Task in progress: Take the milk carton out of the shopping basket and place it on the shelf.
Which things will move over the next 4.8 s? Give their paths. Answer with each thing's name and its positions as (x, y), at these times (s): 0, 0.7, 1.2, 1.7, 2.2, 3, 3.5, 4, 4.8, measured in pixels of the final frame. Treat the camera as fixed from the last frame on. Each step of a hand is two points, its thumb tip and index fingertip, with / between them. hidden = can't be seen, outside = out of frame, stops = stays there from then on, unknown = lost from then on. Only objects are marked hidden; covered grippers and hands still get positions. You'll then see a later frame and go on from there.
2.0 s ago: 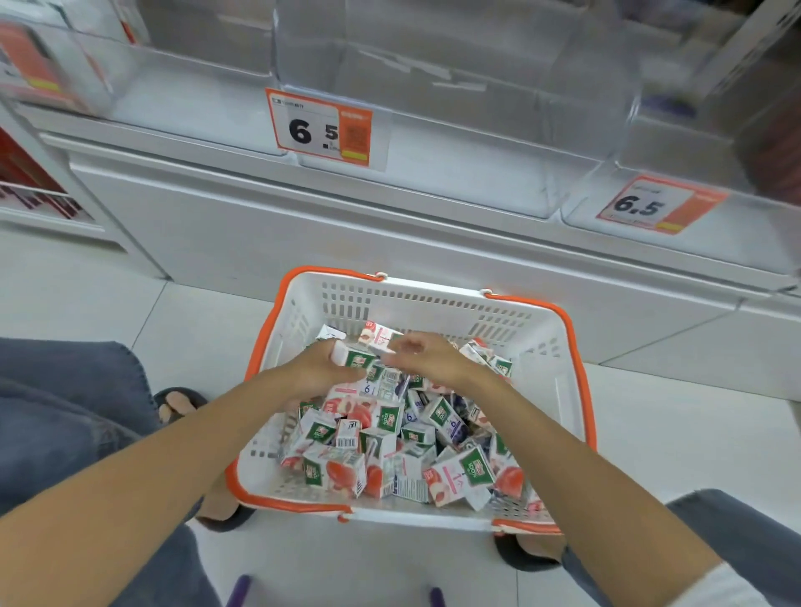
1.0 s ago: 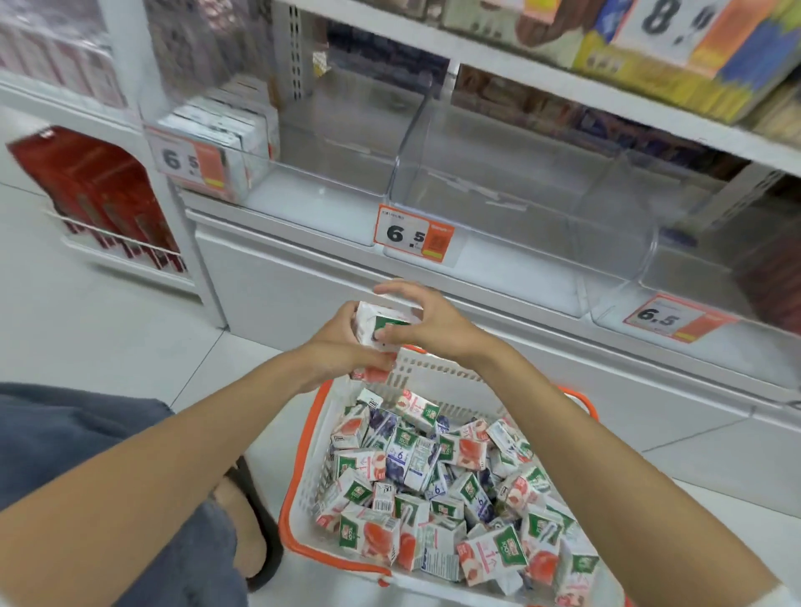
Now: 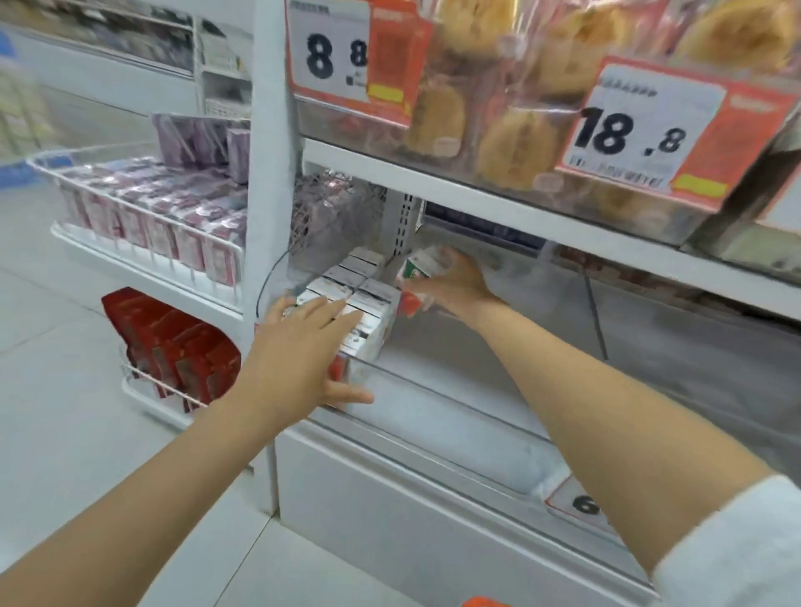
pink peach drink carton: (421, 278) (406, 283) (408, 291) stops
purple grape drink carton: hidden hidden hidden outside outside outside outside (749, 414) (631, 432)
purple grape drink carton: hidden hidden hidden outside outside outside outside (745, 444) (644, 461)
left hand: (376, 402)/(360, 317) (379, 404)/(361, 308) outside outside outside outside outside (655, 528)/(580, 379) (620, 505)/(592, 417)
right hand: (398, 284)/(425, 255) (398, 298)/(422, 270) outside outside outside outside outside (737, 454)/(753, 382) (622, 411)/(594, 434)

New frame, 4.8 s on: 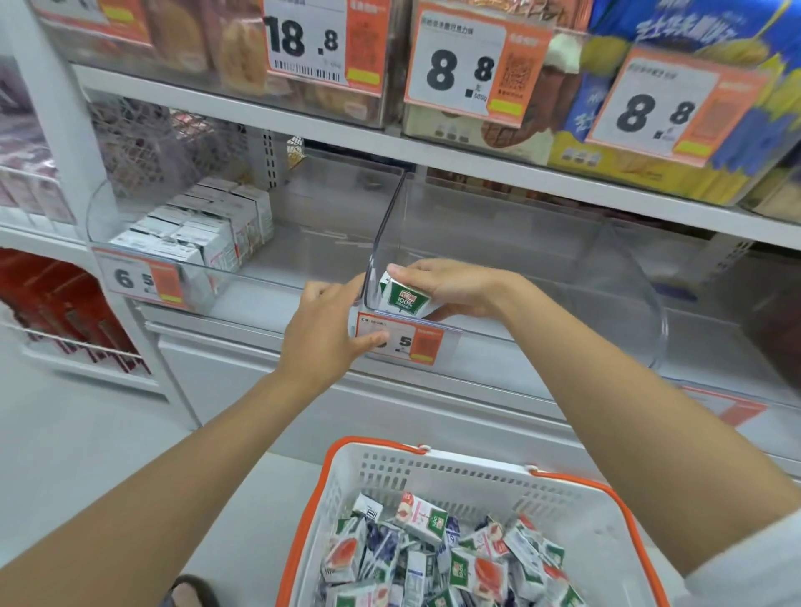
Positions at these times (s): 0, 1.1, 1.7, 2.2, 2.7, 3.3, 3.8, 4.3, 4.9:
pink peach drink carton: hidden hidden hidden (485, 586) (460, 559) (376, 548) (380, 517) (359, 467) (269, 218)
pink peach drink carton: (422, 517) (422, 517) (422, 517) (422, 517) (422, 517) (421, 517) (436, 511) (382, 462) (258, 240)
left hand: (394, 335)/(376, 279) (392, 340)/(367, 273) (392, 347)/(369, 306) (429, 561)/(420, 538) (405, 586)/(396, 564) (393, 550)/(384, 530) (407, 539)/(390, 503) (398, 508)/(384, 443) (227, 282)/(172, 214)
right hand: (385, 268)/(387, 294) (390, 314)/(384, 303) (438, 315)/(446, 293) (511, 584)/(507, 565) (463, 579)/(458, 566) (427, 533)/(435, 520) (445, 519)/(440, 480) (377, 450)/(358, 396) (244, 253)/(289, 214)

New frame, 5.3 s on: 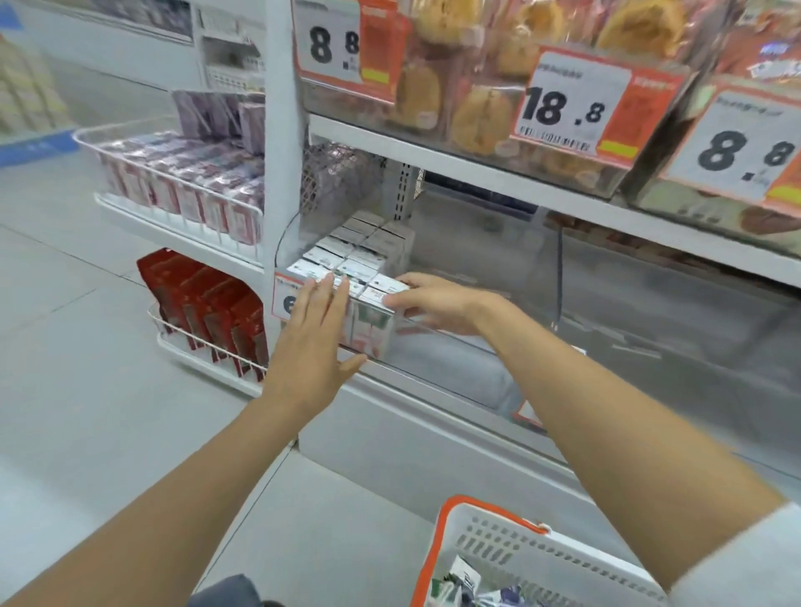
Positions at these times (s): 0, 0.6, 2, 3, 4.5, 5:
pink peach drink carton: hidden hidden outside outside (446, 261) (402, 268)
left hand: (369, 352)/(340, 277) (436, 400)/(441, 358) outside outside (395, 336)/(375, 270) (384, 337)/(366, 290)
right hand: (378, 306)/(382, 300) (506, 393)/(494, 369) outside outside (425, 265)/(465, 231) (394, 278)/(397, 262)

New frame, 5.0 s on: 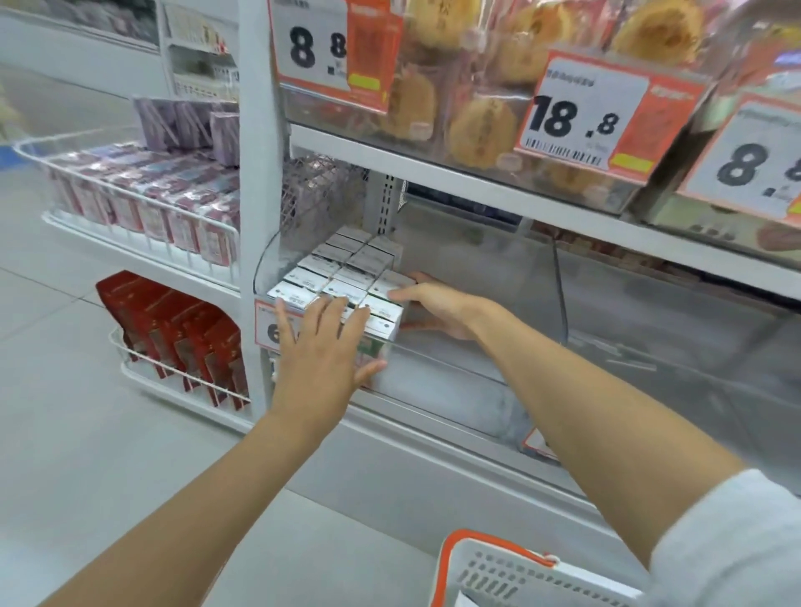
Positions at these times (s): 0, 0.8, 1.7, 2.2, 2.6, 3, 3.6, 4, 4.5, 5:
pink peach drink carton: (393, 288) (423, 321) hidden hidden hidden hidden hidden hidden hidden hidden
pink peach drink carton: hidden hidden outside outside outside (534, 544) (474, 270) (410, 259) (411, 258) hidden
pink peach drink carton: outside outside outside outside outside (524, 543) (456, 282) (403, 270) (404, 269) hidden
left hand: (377, 365)/(356, 314) outside outside outside outside outside/(545, 530) (421, 370)/(388, 272) (407, 372)/(379, 281) (406, 375)/(379, 285) (492, 551)/(475, 505)
right hand: (385, 299)/(386, 282) outside outside outside outside (538, 579)/(524, 459) (438, 275)/(470, 262) (397, 254)/(397, 256) (406, 261)/(426, 245) (545, 535)/(527, 505)

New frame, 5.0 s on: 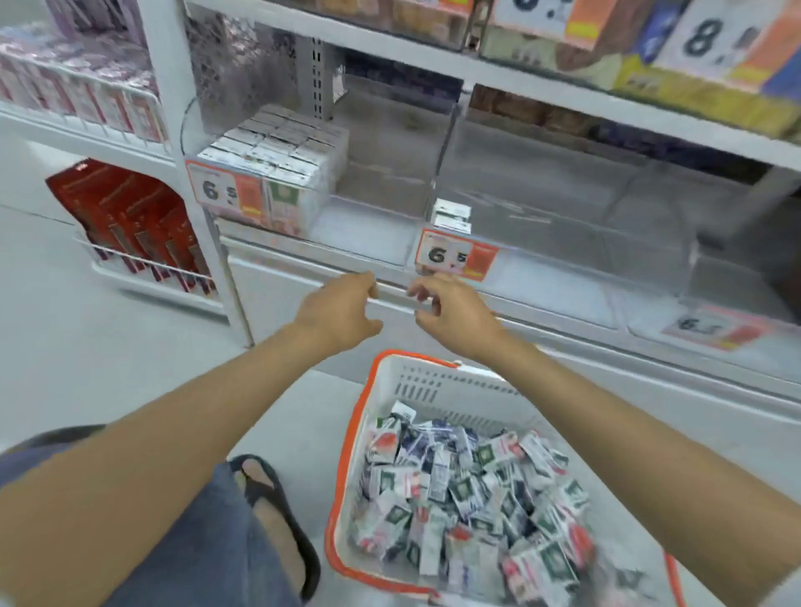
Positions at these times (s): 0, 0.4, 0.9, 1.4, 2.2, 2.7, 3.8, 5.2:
pink peach drink carton: hidden hidden (445, 456) (432, 449) (373, 392) (416, 327) (334, 170) hidden
pink peach drink carton: (382, 522) (382, 522) (382, 522) (382, 522) (399, 493) (461, 331) (324, 196) hidden
left hand: (381, 324)/(372, 298) (420, 448)/(418, 429) (412, 452)/(405, 436) (423, 421)/(403, 406) (383, 394)/(371, 377) (433, 289)/(441, 309) (296, 218)/(285, 154) (478, 479)/(491, 462)
right hand: (419, 312)/(410, 297) (484, 500)/(482, 487) (443, 466)/(446, 447) (447, 448)/(445, 429) (403, 492)/(413, 492) (449, 305)/(452, 308) (308, 177)/(325, 175) (562, 527)/(536, 504)

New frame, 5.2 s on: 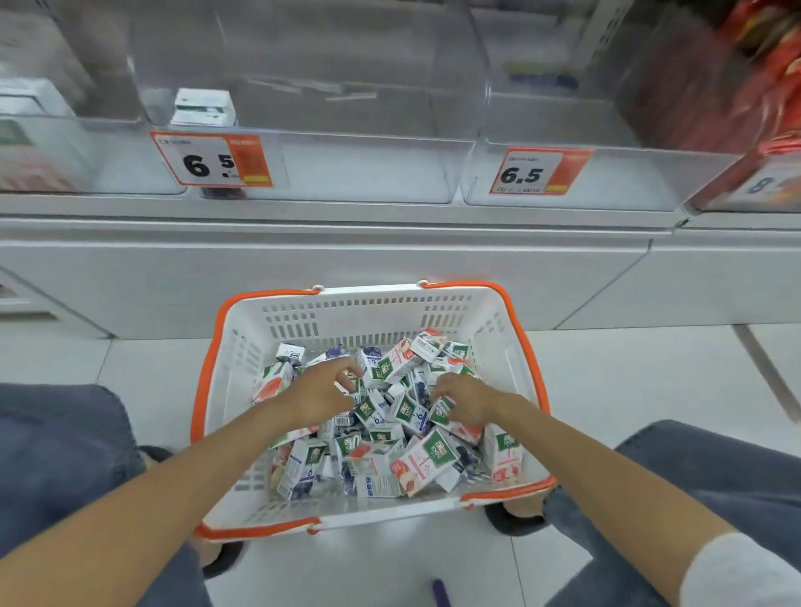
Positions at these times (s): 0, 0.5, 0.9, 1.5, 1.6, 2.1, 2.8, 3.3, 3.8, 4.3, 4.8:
pink peach drink carton: (453, 419) (395, 375) (346, 392) (253, 326) (221, 309) outside (27, 54) outside hidden hidden hidden
pink peach drink carton: (423, 461) (423, 461) (415, 437) (283, 338) (251, 324) outside (34, 77) outside hidden hidden hidden
pink peach drink carton: (285, 426) (285, 426) (285, 426) (285, 426) (285, 426) (285, 426) (285, 426) (285, 426) (288, 426) (299, 379) (304, 403)
left hand: (351, 401)/(363, 380) (409, 383)/(400, 350) (361, 390)/(346, 358) (303, 365)/(281, 311) (269, 353)/(255, 293) (22, 141)/outside (28, 140)/outside (61, 176)/(25, 134) (237, 374)/(232, 355) (279, 366)/(246, 335) (305, 403)/(292, 379)
right hand: (453, 415)/(431, 402) (410, 377)/(407, 323) (424, 437)/(422, 417) (293, 331)/(274, 295) (260, 327)/(236, 255) outside (27, 86)/(47, 67) (98, 133)/(68, 119) (308, 412)/(306, 388) (297, 384)/(308, 387) (375, 465)/(387, 434)

